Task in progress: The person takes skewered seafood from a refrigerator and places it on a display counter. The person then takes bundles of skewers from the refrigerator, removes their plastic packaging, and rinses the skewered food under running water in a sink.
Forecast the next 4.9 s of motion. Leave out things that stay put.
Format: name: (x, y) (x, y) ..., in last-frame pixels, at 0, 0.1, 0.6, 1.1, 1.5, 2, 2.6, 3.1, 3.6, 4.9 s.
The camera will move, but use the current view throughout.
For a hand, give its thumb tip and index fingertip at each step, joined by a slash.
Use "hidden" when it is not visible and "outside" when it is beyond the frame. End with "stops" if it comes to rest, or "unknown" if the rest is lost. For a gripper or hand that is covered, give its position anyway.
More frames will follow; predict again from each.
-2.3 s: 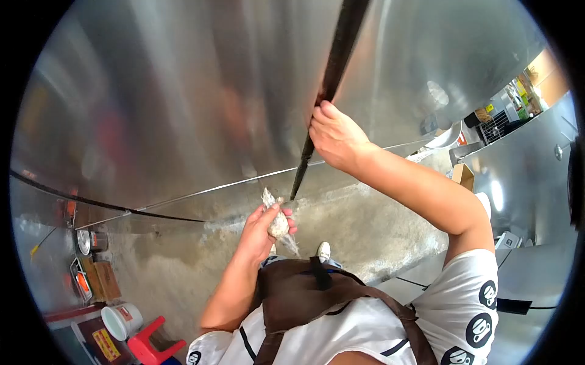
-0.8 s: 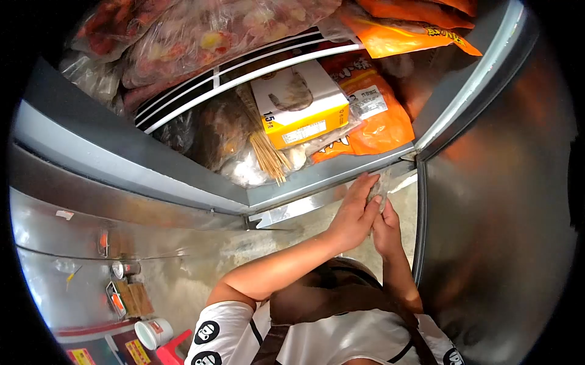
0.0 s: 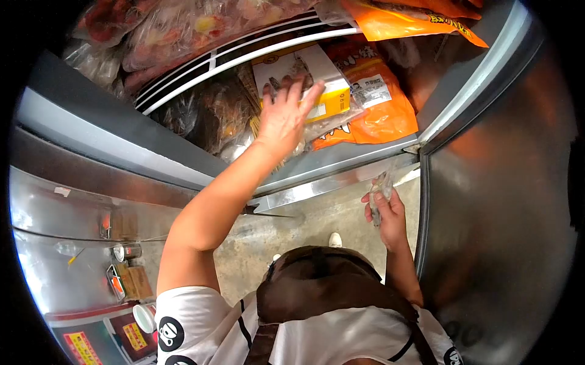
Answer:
small clump of frozen shrimp: (378, 193) (380, 194) (358, 131) (308, 80) hidden hidden hidden hidden hidden hidden
yellow and white shrimp box lid: (302, 84) (301, 84) (301, 42) (298, 41) (284, 71) (301, 68) (302, 71) (308, 63) (311, 55) (291, 55)
left hand: (296, 117)/(320, 81) (296, 118)/(318, 83) (278, 73)/(264, 44) (273, 65)/(252, 41) (256, 107)/(234, 81) (296, 162)/(290, 138) (305, 160)/(296, 135) (293, 142)/(287, 121) (285, 95)/(284, 83) (265, 82)/(270, 75)
right hand: (378, 193)/(374, 185) (379, 195)/(374, 186) (354, 133)/(350, 130) (295, 90)/(306, 83) (292, 81)/(287, 67) (291, 88)/(287, 77) (295, 100)/(287, 84) (301, 90)/(298, 67) (323, 41)/(318, 47) (298, 63)/(294, 62)

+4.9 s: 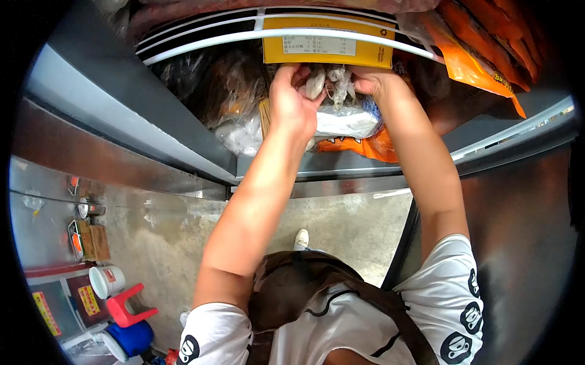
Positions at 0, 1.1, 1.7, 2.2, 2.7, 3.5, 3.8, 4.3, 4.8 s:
yellow and white shrimp box lid: (327, 41) (331, 46) (333, 45) (349, 59) (344, 49) (333, 72) (333, 72) (333, 72) (349, 44)
handful of frozen shrimp: (327, 84) (309, 159) (284, 203) (287, 198) (269, 201) (306, 176) (294, 165) (296, 132) (282, 76)
curved gray frozen shrimp: hidden hidden hidden hidden hidden (359, 125) (354, 86) (376, 113) (361, 77)
left hand: (300, 62)/(307, 57) (297, 143)/(325, 128) (277, 193)/(294, 171) (274, 185)/(294, 158) (252, 191)/(275, 158) (288, 157)/(314, 138) (272, 146)/(300, 126) (282, 109)/(304, 98) (262, 45)/(295, 25)
right hand: (333, 52)/(328, 49) (335, 49)/(323, 46) (334, 83)/(336, 66) (339, 74)/(341, 56) (354, 49)/(347, 54) (371, 140)/(360, 135) (367, 104)/(371, 86) (390, 128)/(398, 110) (369, 90)/(372, 85)

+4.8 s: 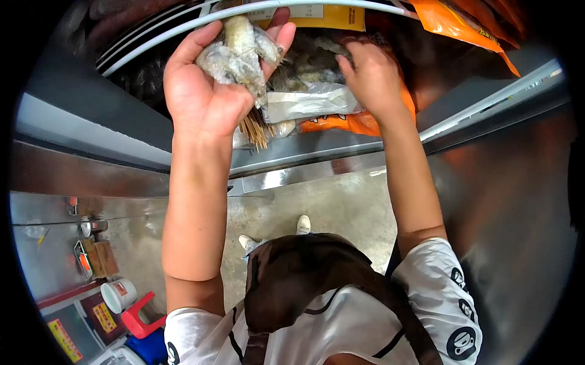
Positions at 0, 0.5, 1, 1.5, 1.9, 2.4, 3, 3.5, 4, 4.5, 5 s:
yellow and white shrimp box lid: (315, 15) (311, 17) (311, 18) (318, 20) (298, 37) (297, 50) (297, 50) (298, 53) (296, 64) (281, 57) (291, 172)
handful of frozen shrimp: (238, 55) (226, 60) (225, 55) (227, 59) (240, 96) (253, 169) (236, 173) (245, 150) (249, 145) (247, 198) (228, 277)
pale yellowish frozen shrimp: hidden hidden hidden hidden (333, 84) (263, 143) (250, 165) (263, 139) (265, 135) (258, 196) hidden
left hand: (210, 27)/(246, 1) (202, 29)/(243, 2) (198, 25)/(237, 8) (201, 27)/(240, 6) (211, 68)/(238, 51) (237, 157)/(259, 130) (223, 171)/(240, 143) (236, 142)/(250, 120) (242, 136)/(252, 118) (234, 195)/(258, 169) (221, 275)/(249, 272)
right hand: (343, 59)/(347, 53) (284, 34)/(288, 19) (282, 22)/(286, 9) (307, 56)/(311, 40) (361, 108)/(347, 91) (277, 173)/(286, 143) (302, 113)/(345, 72) (357, 38)/(351, 52) (347, 75)/(346, 87) (290, 76)/(307, 60) (257, 269)/(258, 271)

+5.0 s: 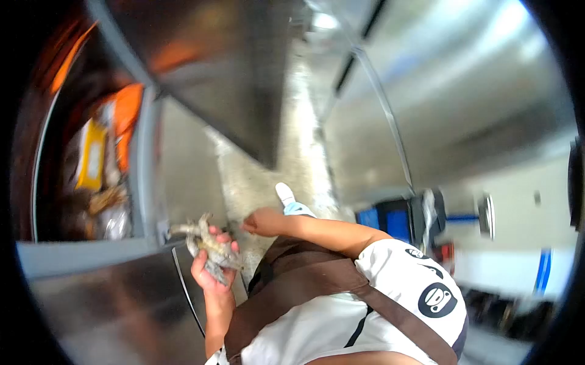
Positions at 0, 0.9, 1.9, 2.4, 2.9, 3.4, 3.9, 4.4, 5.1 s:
handful of frozen shrimp: (210, 248) (408, 231) (302, 144) (251, 45) (193, 16) (165, 7) (134, 27) (93, 50) (50, 98)
plastic-wrapped bundle of skewers: (428, 214) (450, 209) hidden hidden outside outside (142, 4) (95, 35) (48, 87)
left hand: (201, 254)/(208, 225) (411, 227)/(404, 214) (304, 137)/(304, 131) (253, 41)/(255, 41) (190, 14)/(190, 16) (162, 6)/(161, 9) (131, 27)/(129, 31) (91, 49)/(90, 54) (49, 98)/(49, 102)
right hand: (243, 229)/(252, 230) (429, 244)/(442, 238) (378, 238)/(380, 238) (344, 116)/(346, 116) (283, 34)/(286, 34) (237, 8)/(237, 8) (170, 14)/(169, 15) (120, 35)/(118, 36) (67, 81)/(66, 82)

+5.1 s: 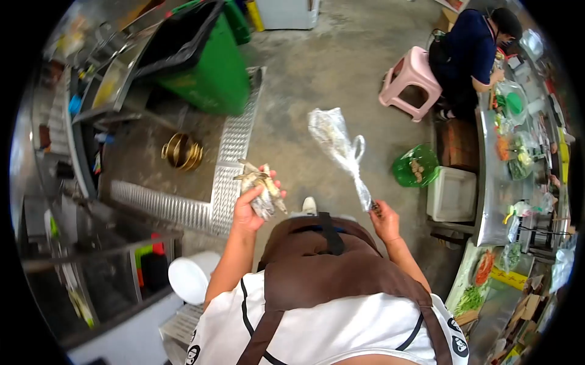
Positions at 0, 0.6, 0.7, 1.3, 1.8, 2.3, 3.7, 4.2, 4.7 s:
handful of frozen shrimp: (261, 190) (317, 10) outside outside outside outside (489, 6) (512, 30) (531, 59)
plastic-wrapped bundle of skewers: (343, 152) (364, 21) (367, 3) outside outside outside (499, 26) (514, 43) (526, 67)
left hand: (260, 187)/(264, 168) (316, 5)/(317, 5) outside outside outside outside (490, 5)/(491, 8) (513, 30)/(514, 33) (532, 59)/(532, 62)
right hand: (372, 211)/(376, 203) (384, 45)/(386, 44) (380, 22)/(382, 23) outside outside outside (488, 15)/(488, 18) (504, 31)/(505, 33) (518, 53)/(518, 55)

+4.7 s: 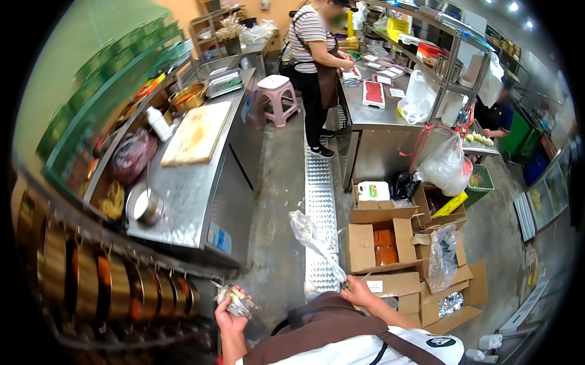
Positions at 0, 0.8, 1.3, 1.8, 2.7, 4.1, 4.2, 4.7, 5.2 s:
handful of frozen shrimp: (235, 300) (220, 120) (226, 93) (217, 81) (224, 70) (233, 59) (234, 56) (235, 56) hidden
plastic-wrapped bundle of skewers: (314, 243) (257, 105) (238, 78) (223, 82) stops
left hand: (228, 300)/(234, 287) (218, 117)/(223, 116) (223, 91)/(226, 92) (216, 79)/(216, 80) (222, 69)/(220, 73) (230, 58)/(230, 61) (232, 54)/(232, 58) (233, 55)/(235, 57) unknown
right hand: (342, 293)/(346, 281) (273, 124)/(276, 120) (255, 83)/(255, 80) (235, 82)/(238, 81) (231, 70)/(229, 72) (251, 59)/(251, 60) (255, 57)/(255, 58) (267, 59)/(268, 60) (263, 60)/(264, 61)

